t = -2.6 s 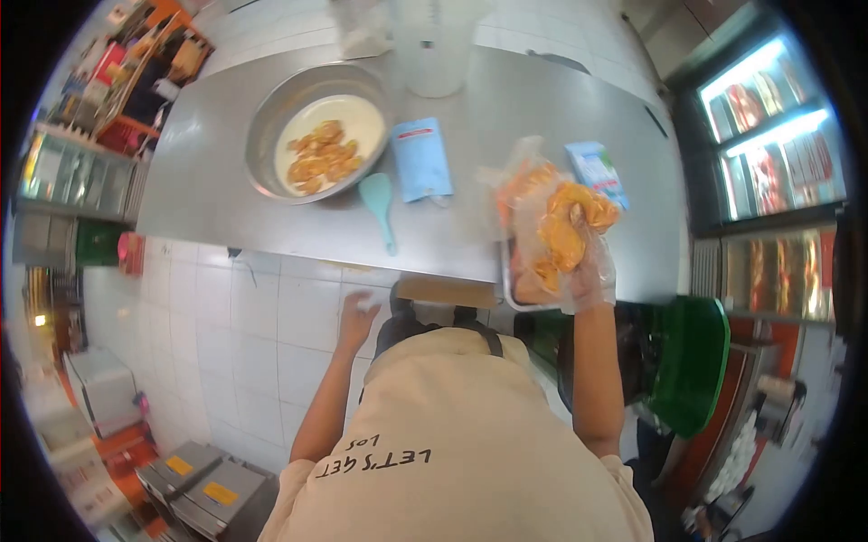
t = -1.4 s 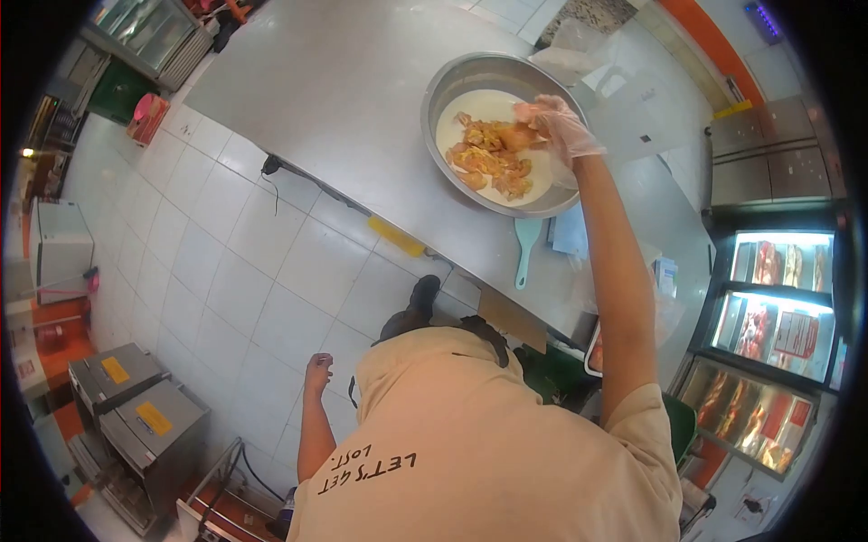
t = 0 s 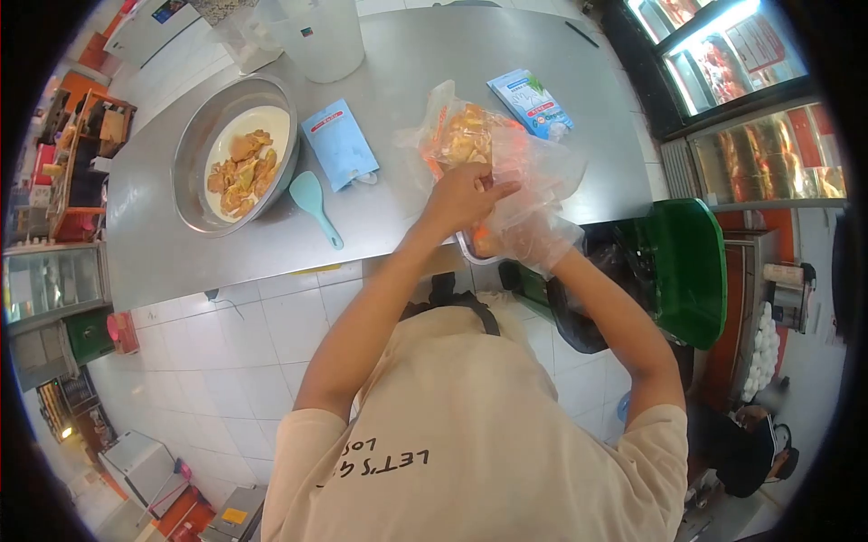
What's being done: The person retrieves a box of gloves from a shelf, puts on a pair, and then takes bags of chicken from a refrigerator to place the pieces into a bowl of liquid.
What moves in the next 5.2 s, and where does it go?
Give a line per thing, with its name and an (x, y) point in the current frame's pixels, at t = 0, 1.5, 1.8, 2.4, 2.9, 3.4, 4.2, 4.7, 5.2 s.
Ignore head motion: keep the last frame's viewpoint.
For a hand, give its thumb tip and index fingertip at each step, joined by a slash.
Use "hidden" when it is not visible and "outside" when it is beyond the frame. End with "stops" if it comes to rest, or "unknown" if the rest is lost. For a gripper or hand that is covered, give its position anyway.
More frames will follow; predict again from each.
handful of raw chicken: hidden (564, 197) (400, 128) (248, 146) stops
left hand: (514, 186)/(486, 190) (366, 257)/(368, 272) (302, 383)/(309, 388) (314, 371)/(321, 378) (426, 197)/(412, 204) (540, 203)/(521, 205) (509, 171)/(493, 168) (515, 172)/(489, 177) (480, 170)/(459, 174)
right hand: (498, 232)/(491, 211) (573, 171)/(567, 165) (363, 107)/(358, 97) (283, 103)/(294, 78) (506, 218)/(510, 215) (491, 226)/(494, 220) (504, 235)/(504, 234) (492, 241)/(495, 222) (492, 238)/(500, 212)

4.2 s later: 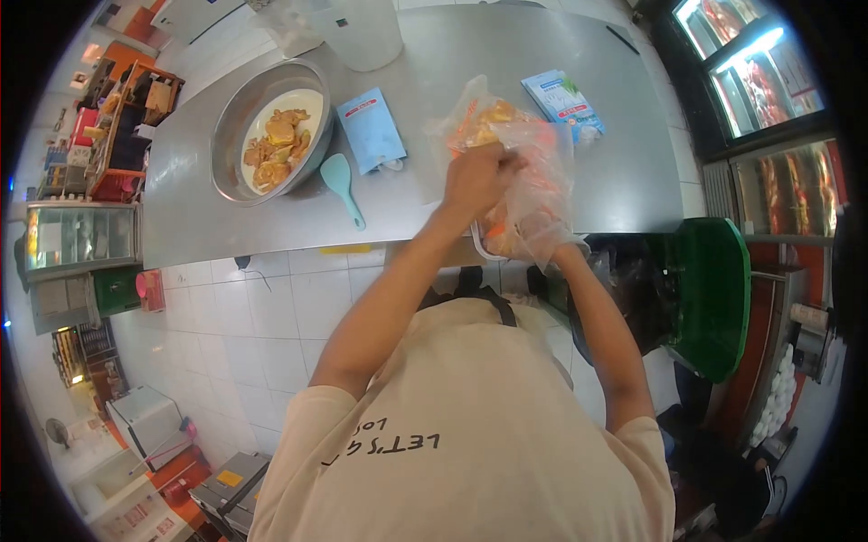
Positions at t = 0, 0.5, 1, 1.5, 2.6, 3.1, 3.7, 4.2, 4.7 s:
light blue packet: (372, 130) (372, 130) (372, 130) (372, 130) (372, 130) (372, 130) (366, 116) (395, 95) (465, 67)
handful of raw chicken: hidden hidden (509, 234) (586, 232) (236, 164) hidden hidden hidden hidden
left hand: (524, 166)/(510, 163) (530, 167)/(506, 171) (498, 164)/(478, 167) (437, 183)/(442, 188) (323, 282)/(327, 284) (574, 105)/(579, 91) (397, 126)/(337, 136) (370, 68)/(415, 81) (510, 88)/(476, 54)
right hand: (523, 234)/(524, 233) (507, 237)/(514, 218) (502, 232)/(513, 207) (565, 254)/(579, 236) (436, 256)/(431, 255) (527, 393)/(524, 386) (590, 351)/(585, 349) (564, 353)/(561, 354) (579, 351)/(574, 354)

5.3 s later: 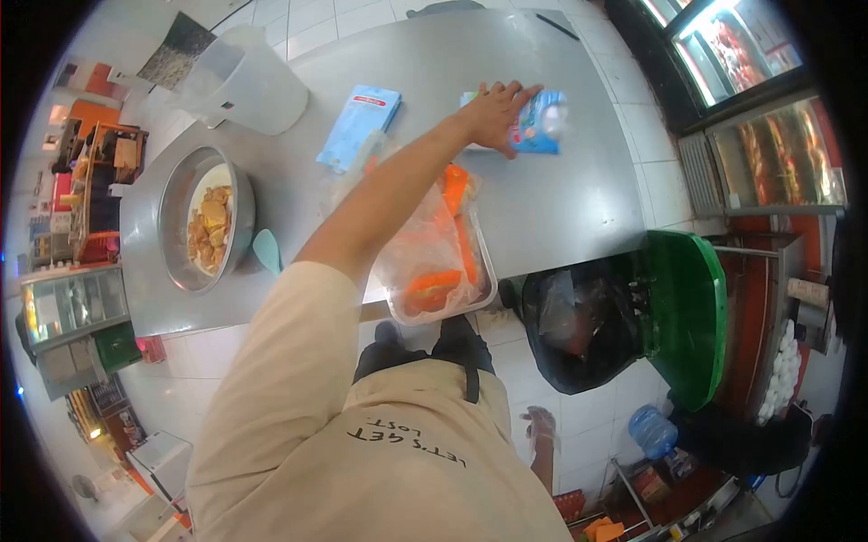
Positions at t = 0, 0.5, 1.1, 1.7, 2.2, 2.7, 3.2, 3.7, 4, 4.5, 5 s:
blue, white and green glove packet: (518, 121) (310, 352) (288, 410) (297, 369) hidden hidden hidden hidden hidden hidden hidden
clear and orange chicken bag: (427, 257) (427, 257) (427, 257) (427, 257) (427, 257) (427, 257) (607, 336) (566, 390) stops
clear and orange chicken bag: (410, 178) (410, 178) (410, 178) (410, 178) (410, 178) (410, 178) (410, 178) (410, 178) (430, 181) (390, 228) (440, 268)
left hand: (506, 155)/(540, 95) (287, 377)/(270, 328) (278, 419)/(281, 415) (289, 377)/(295, 375) (288, 363)/(291, 363) (344, 443)/(346, 441) (340, 353)/(342, 347) (340, 379)/(340, 374) (335, 389)/(336, 382) (356, 298)/(305, 258) (443, 248)/(419, 217)
right hand: (532, 407)/(527, 409) (506, 385)/(507, 383) (415, 401)/(419, 400) (473, 425)/(477, 425) (488, 423)/(489, 420) (406, 361)/(412, 348) (595, 375)/(602, 368) (434, 279)/(441, 267) (372, 183)/(370, 172) (443, 184)/(464, 157) (434, 235)/(444, 216)

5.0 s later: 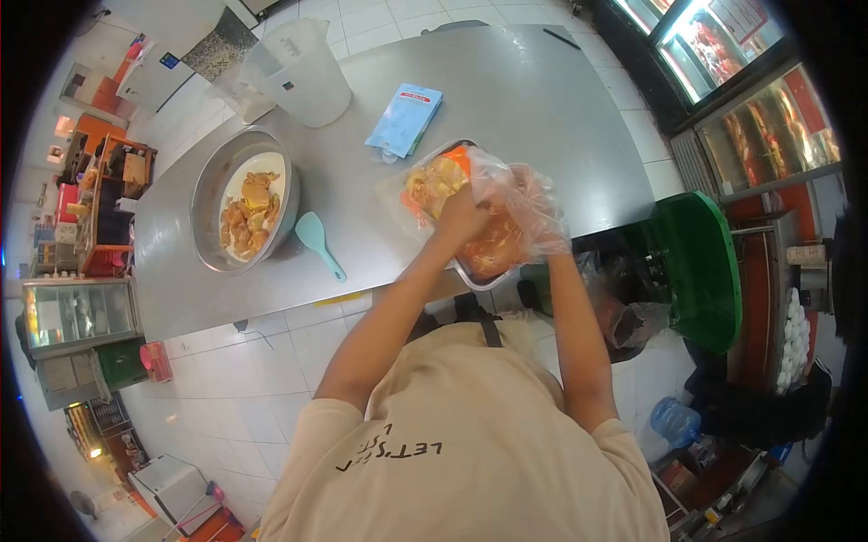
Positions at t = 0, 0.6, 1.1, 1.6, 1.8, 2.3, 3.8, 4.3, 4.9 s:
clear and orange chicken bag: (494, 229) (479, 228) (488, 240) (480, 244) (485, 244) (480, 247) (498, 234) (488, 239) (472, 228)
left hand: (499, 206)/(473, 185) (510, 204)/(518, 213) (510, 211)/(496, 231) (491, 198)/(448, 170) (501, 212)/(469, 193) (489, 209)/(469, 196) (512, 181)/(488, 147) (503, 200)/(488, 164) (454, 202)/(431, 189)
right hand: (500, 185)/(503, 173) (499, 233)/(517, 202) (490, 195)/(501, 176) (487, 202)/(501, 194) (499, 197)/(513, 191) (479, 201)/(508, 195) (498, 211)/(493, 194) (490, 222)/(488, 205) (499, 204)/(504, 190)

